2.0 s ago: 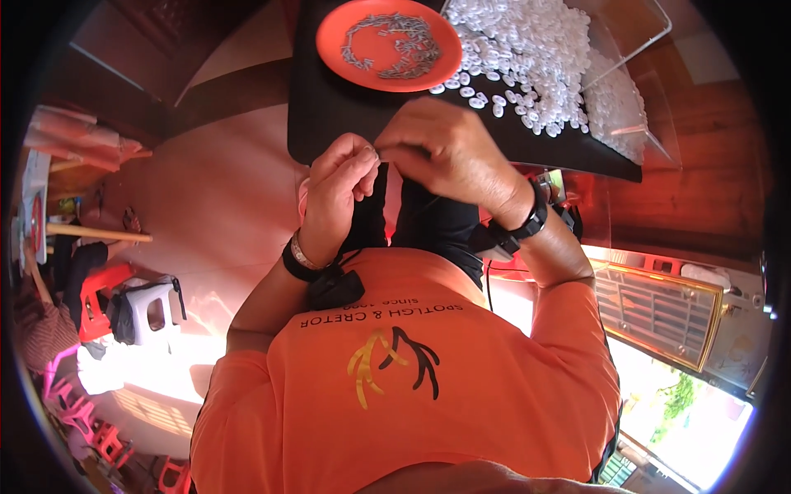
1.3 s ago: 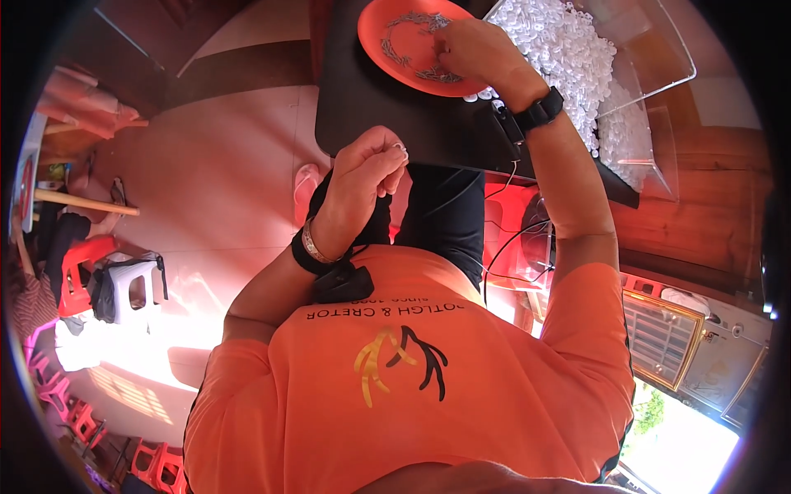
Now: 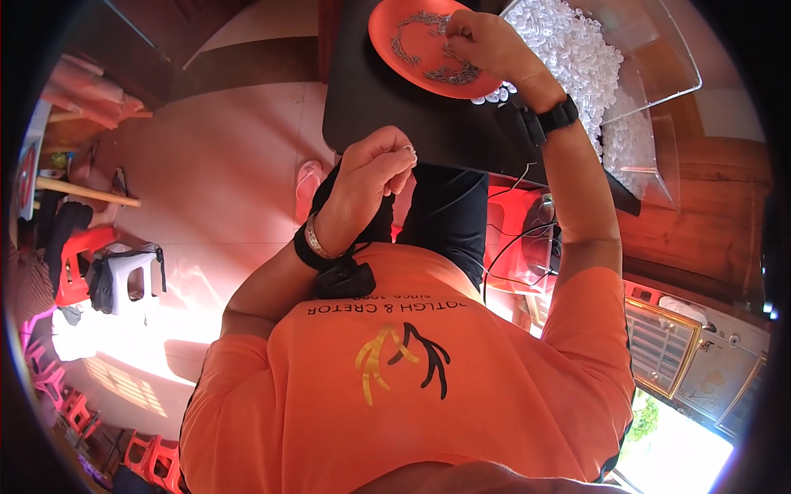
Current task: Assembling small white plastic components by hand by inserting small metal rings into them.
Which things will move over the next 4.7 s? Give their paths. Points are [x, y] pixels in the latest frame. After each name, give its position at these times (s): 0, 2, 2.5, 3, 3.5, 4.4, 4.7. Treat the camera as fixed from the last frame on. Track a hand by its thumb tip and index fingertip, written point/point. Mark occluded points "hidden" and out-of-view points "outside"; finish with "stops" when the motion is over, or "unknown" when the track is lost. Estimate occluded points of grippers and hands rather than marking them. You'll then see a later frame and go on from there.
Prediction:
small white plastic two-hole insert: hidden [425, 161] [420, 159] [415, 157] [416, 159] [411, 155] [407, 153]
small metal pin: [446, 47] [431, 159] [427, 157] [423, 155] [424, 155] [419, 150] [412, 146]
white oval plastic shell: [516, 123] [516, 123] [516, 123] [516, 123] [500, 117] [445, 148] [431, 166]
right hand: [453, 44]/[453, 35] [437, 150]/[433, 159] [427, 157]/[429, 165] [516, 116]/[516, 109] [502, 117]/[505, 111] [444, 148]/[442, 137] [428, 166]/[419, 149]

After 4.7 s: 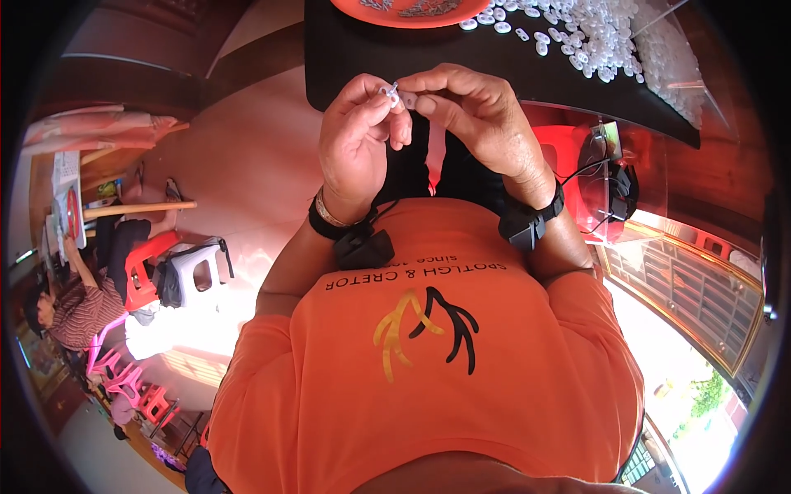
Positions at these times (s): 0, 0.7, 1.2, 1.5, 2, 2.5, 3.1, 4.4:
small white plastic two-hole insert: [391, 95] [396, 102] [401, 104] [401, 104] [403, 105] [407, 105] stops
small metal pin: [394, 86] [403, 95] [409, 98] [410, 98] hidden hidden hidden hidden
white oval plastic shell: [409, 100] [423, 79] [419, 86] [416, 88] [408, 97] [407, 94] [413, 96] [407, 103]
left hand: [375, 97]/[393, 105] [393, 102]/[395, 116] [398, 103]/[400, 118] [401, 103]/[400, 118] [401, 106]/[404, 123] [394, 100]/[408, 114] [398, 97]/[413, 111] [388, 100]/[400, 113]
right hand: [421, 104]/[404, 88] [435, 77]/[425, 70] [432, 84]/[422, 75] [429, 87]/[421, 80] [420, 99]/[413, 90] [410, 122]/[410, 87] [409, 123]/[411, 87] [408, 121]/[399, 98]

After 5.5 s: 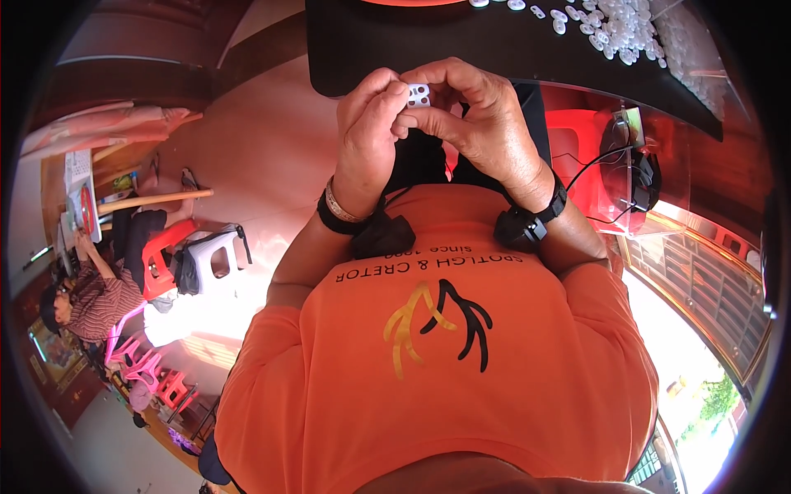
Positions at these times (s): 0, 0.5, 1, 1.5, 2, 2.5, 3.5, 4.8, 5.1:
small white plastic two-hole insert: [418, 101] [419, 107] [420, 110] [415, 108] [459, 74] hidden hidden hidden hidden
white oval plastic shell: [418, 91] [419, 98] [420, 105] [415, 101] [458, 69] hidden hidden hidden hidden
small white plastic two-hole insert: [538, 11] [538, 11] [538, 11] [538, 11] [538, 11] [538, 11] outside [422, 99] [406, 99]
left hand: [398, 83]/[404, 108] [397, 87]/[399, 114] [400, 92]/[401, 121] [393, 90]/[394, 117] [387, 94]/[389, 117] [383, 90]/[391, 113] [387, 89]/[391, 113] [424, 104]/[423, 124] [407, 100]/[412, 121]
right hand: [407, 117]/[411, 88] [407, 120]/[410, 97] [410, 122]/[414, 104] [405, 124]/[408, 100] [449, 94]/[455, 58] unknown

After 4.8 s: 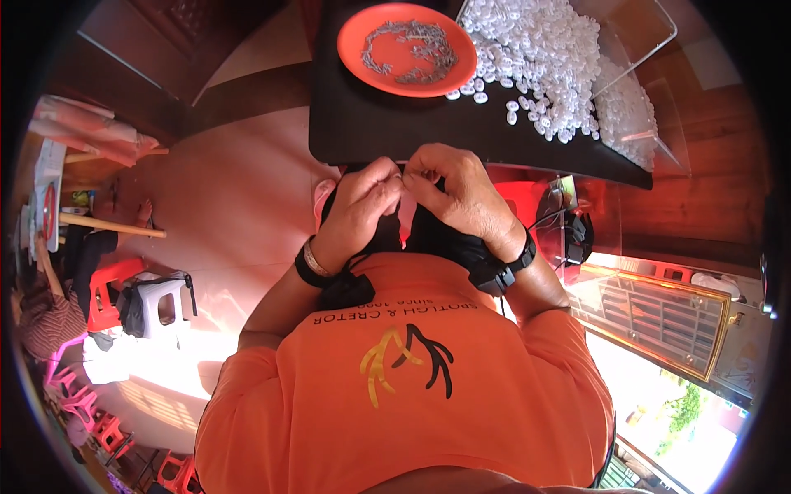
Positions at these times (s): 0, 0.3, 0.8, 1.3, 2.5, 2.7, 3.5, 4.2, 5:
small white plastic two-hole insert: [402, 177] [389, 176] [384, 167] [378, 160] [386, 143] [393, 154] [382, 166] [369, 167] [379, 165]
left hand: [399, 180]/[394, 197] [385, 176]/[385, 193] [376, 164]/[384, 175] [370, 151]/[377, 165] [379, 141]/[385, 155] [382, 147]/[387, 163] [388, 171]/[380, 182] [370, 165]/[379, 182] [381, 170]/[385, 183]
right hand: [413, 182]/[413, 176] [401, 191]/[402, 178] [400, 172]/[393, 164] [387, 172]/[381, 151] [393, 156]/[388, 135] [399, 162]/[392, 145] [396, 173]/[403, 166] [388, 177]/[383, 164] [396, 170]/[398, 166]

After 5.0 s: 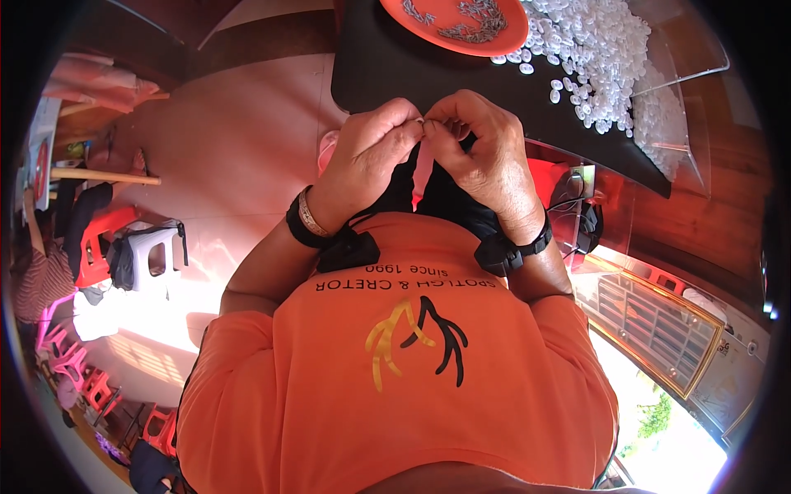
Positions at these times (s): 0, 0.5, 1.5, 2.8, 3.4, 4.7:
small white plastic two-hole insert: [421, 120] [419, 117] [424, 117] [432, 134] [431, 136] hidden
left hand: [417, 125]/[417, 140] [414, 118]/[416, 134] [422, 124]/[412, 145] [430, 123]/[431, 147] [428, 129]/[430, 139] [404, 65]/[412, 75]
right hand: [434, 128]/[436, 123] [429, 127]/[433, 119] [434, 126]/[430, 128] [441, 146]/[451, 139] [439, 148]/[446, 137] [606, 240]/[604, 236]

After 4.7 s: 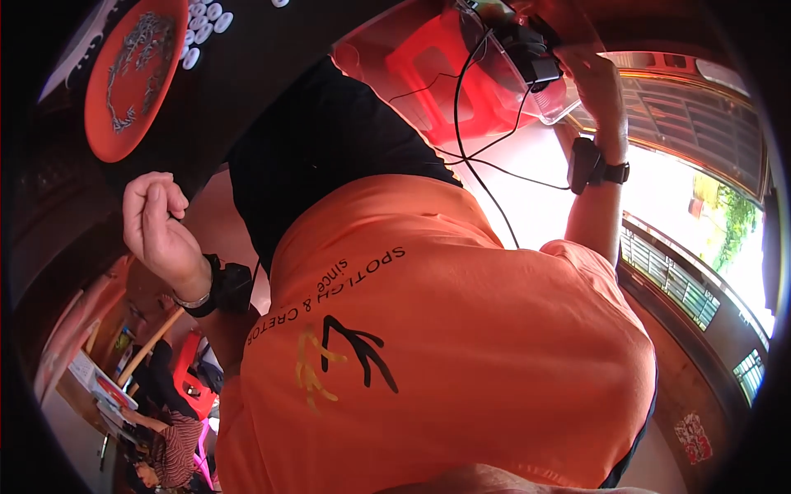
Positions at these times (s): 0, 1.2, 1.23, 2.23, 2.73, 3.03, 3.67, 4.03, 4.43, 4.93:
small white plastic piece: hidden hidden hidden hidden hidden hidden hidden outside [201, 18] [169, 161]
left hand: [151, 186]/[166, 176] [180, 175]/[194, 175] [182, 173]/[195, 174] [182, 171]/[195, 177] [182, 169]/[194, 176] [182, 169]/[194, 176] [183, 168]/[195, 175] [184, 164]/[195, 172] [177, 166]/[194, 162] [166, 177]/[199, 169]
right hand: [561, 56]/[557, 52] outside outside outside outside outside outside outside [215, 15]/[207, 11] [176, 161]/[170, 154]

